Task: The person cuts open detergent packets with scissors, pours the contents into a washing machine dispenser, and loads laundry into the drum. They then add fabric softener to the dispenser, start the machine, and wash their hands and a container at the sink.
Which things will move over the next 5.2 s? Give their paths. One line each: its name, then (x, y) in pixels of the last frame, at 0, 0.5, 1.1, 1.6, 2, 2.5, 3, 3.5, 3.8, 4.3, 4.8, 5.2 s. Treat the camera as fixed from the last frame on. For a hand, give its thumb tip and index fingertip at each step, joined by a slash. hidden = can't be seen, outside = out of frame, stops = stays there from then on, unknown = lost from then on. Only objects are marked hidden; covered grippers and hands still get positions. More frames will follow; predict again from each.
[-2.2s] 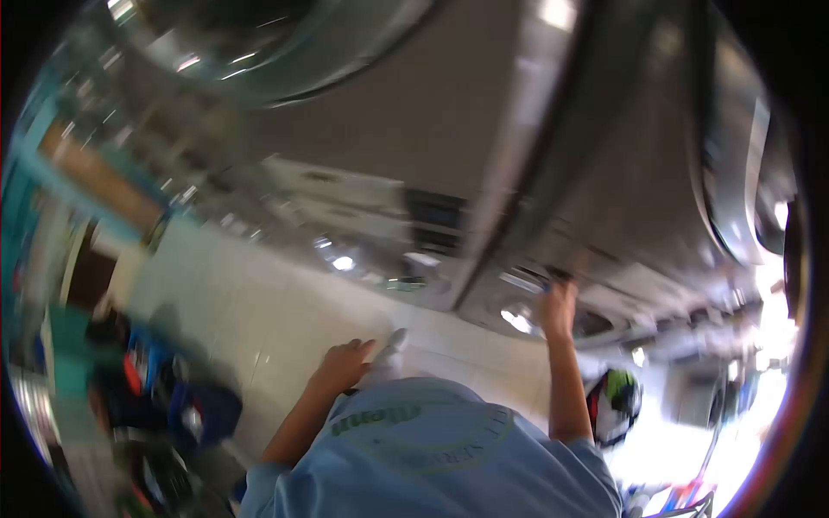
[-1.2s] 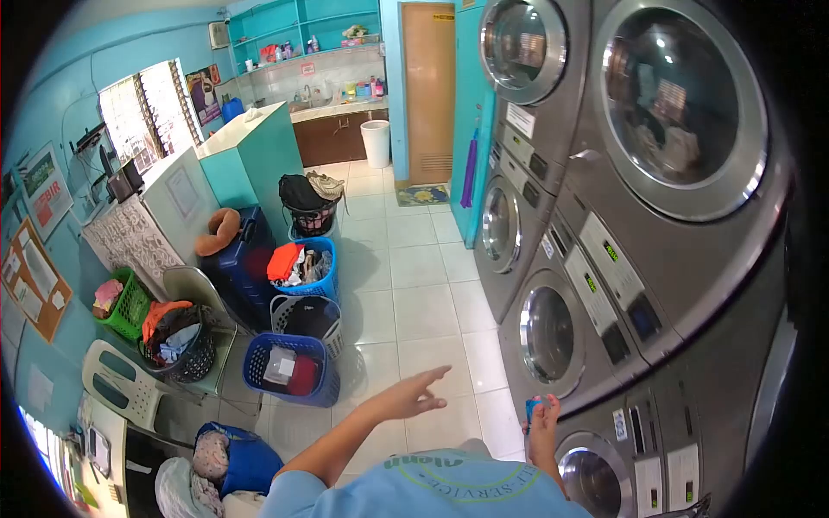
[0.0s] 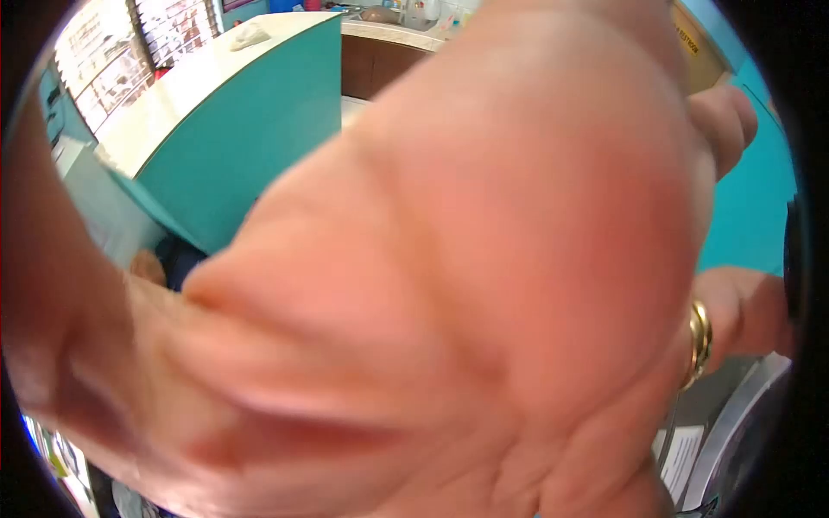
left hand: (359, 264)/(516, 115) outside outside (415, 7)/(411, 13) (402, 9)/(398, 12) outside outside outside/(407, 0) (405, 6)/(405, 7) (406, 1)/(404, 2) (413, 3)/(412, 4) outside/(414, 3)
right hand: (570, 368)/(562, 360) (539, 150)/(528, 152) (491, 73)/(482, 74) (502, 84)/(501, 92) (446, 52)/(446, 55) (412, 10)/(414, 12) (416, 12)/(421, 15) (413, 1)/outside (409, 4)/(408, 4) stops

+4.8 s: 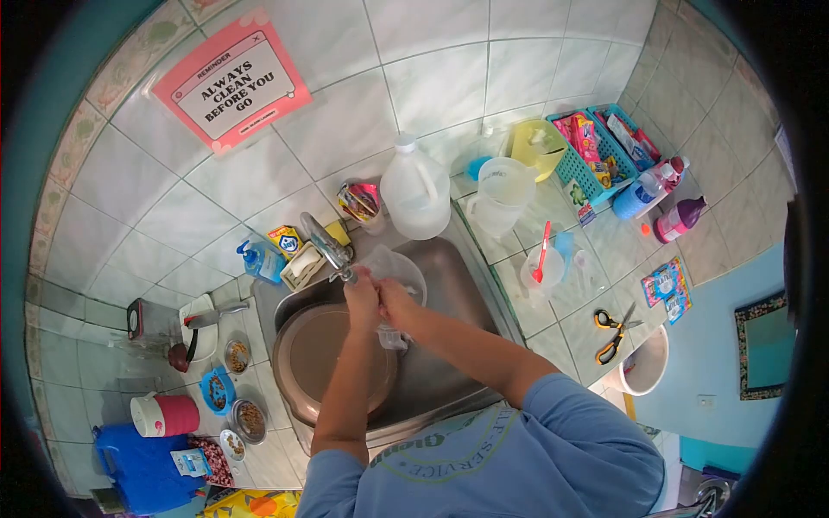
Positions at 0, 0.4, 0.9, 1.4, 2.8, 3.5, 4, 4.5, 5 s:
left hand: (364, 267)/(370, 274) (361, 281)/(375, 272) (358, 284)/(367, 273) (364, 269)/(372, 269) (369, 275)/(369, 278) (365, 268)/(374, 275) (376, 282)/(370, 282) (360, 290)/(362, 282) (351, 290)/(351, 289)
right hand: (374, 278)/(367, 284) (375, 272)/(362, 285) (356, 270)/(365, 287) (370, 308)/(365, 288) (373, 281)/(372, 283) (366, 284)/(367, 288) (359, 290)/(359, 292) stops

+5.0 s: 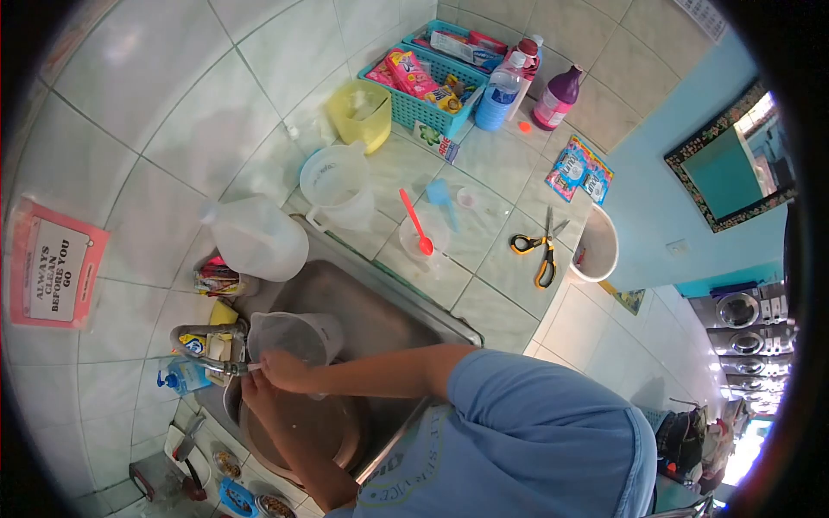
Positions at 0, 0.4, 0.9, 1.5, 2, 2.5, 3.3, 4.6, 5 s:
left hand: (258, 367)/(258, 365) (263, 347)/(264, 357) (251, 375)/(250, 374) (255, 350)/(257, 353) (246, 368)/(246, 361) (237, 357)/(239, 354) (241, 392)/(229, 384) (447, 261)/(430, 249) (464, 256)/(446, 241)
right hand: (262, 365)/(266, 369) (274, 356)/(271, 359) (254, 372)/(261, 369) (274, 354)/(275, 360) (260, 369)/(263, 370) (261, 373)/(264, 375) (394, 318)/(392, 310) (641, 250)/(648, 255) (606, 426)/(604, 435)

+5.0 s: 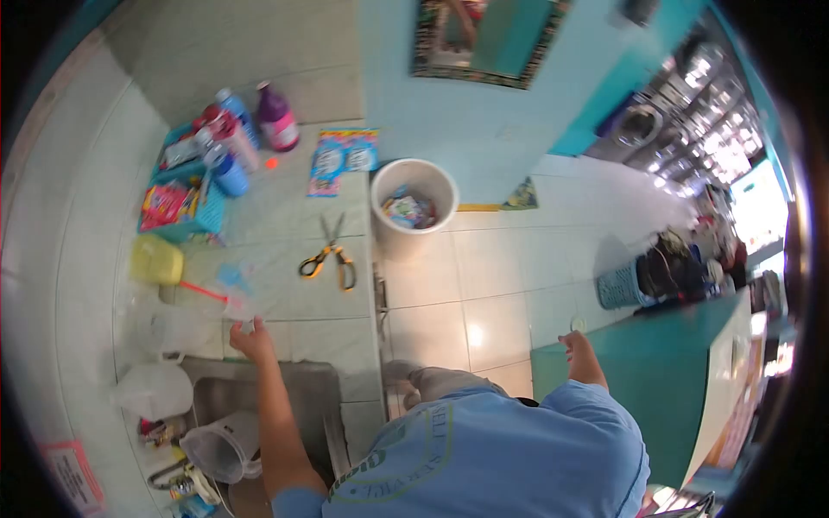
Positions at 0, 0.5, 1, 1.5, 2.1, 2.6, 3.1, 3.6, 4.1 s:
purple hand towel: hidden (615, 112) (615, 112) (615, 112) (615, 112) (615, 111) (633, 124) (639, 121) hidden
left hand: (263, 316)/(243, 316) (446, 311)/(447, 291) (487, 262)/(471, 245) (538, 185)/(516, 182) (618, 150)/(608, 151) (638, 100)/(626, 97) (656, 104)/(657, 108) (656, 105)/(656, 110) (666, 134)/(664, 135)
right hand: (556, 337)/(562, 344) (553, 421)/(551, 424) (582, 348)/(580, 350) (608, 286)/(607, 294) (634, 248)/(634, 255) (667, 138)/(663, 140) (663, 121)/(660, 129) (666, 118)/(663, 120) (684, 138)/(678, 139)

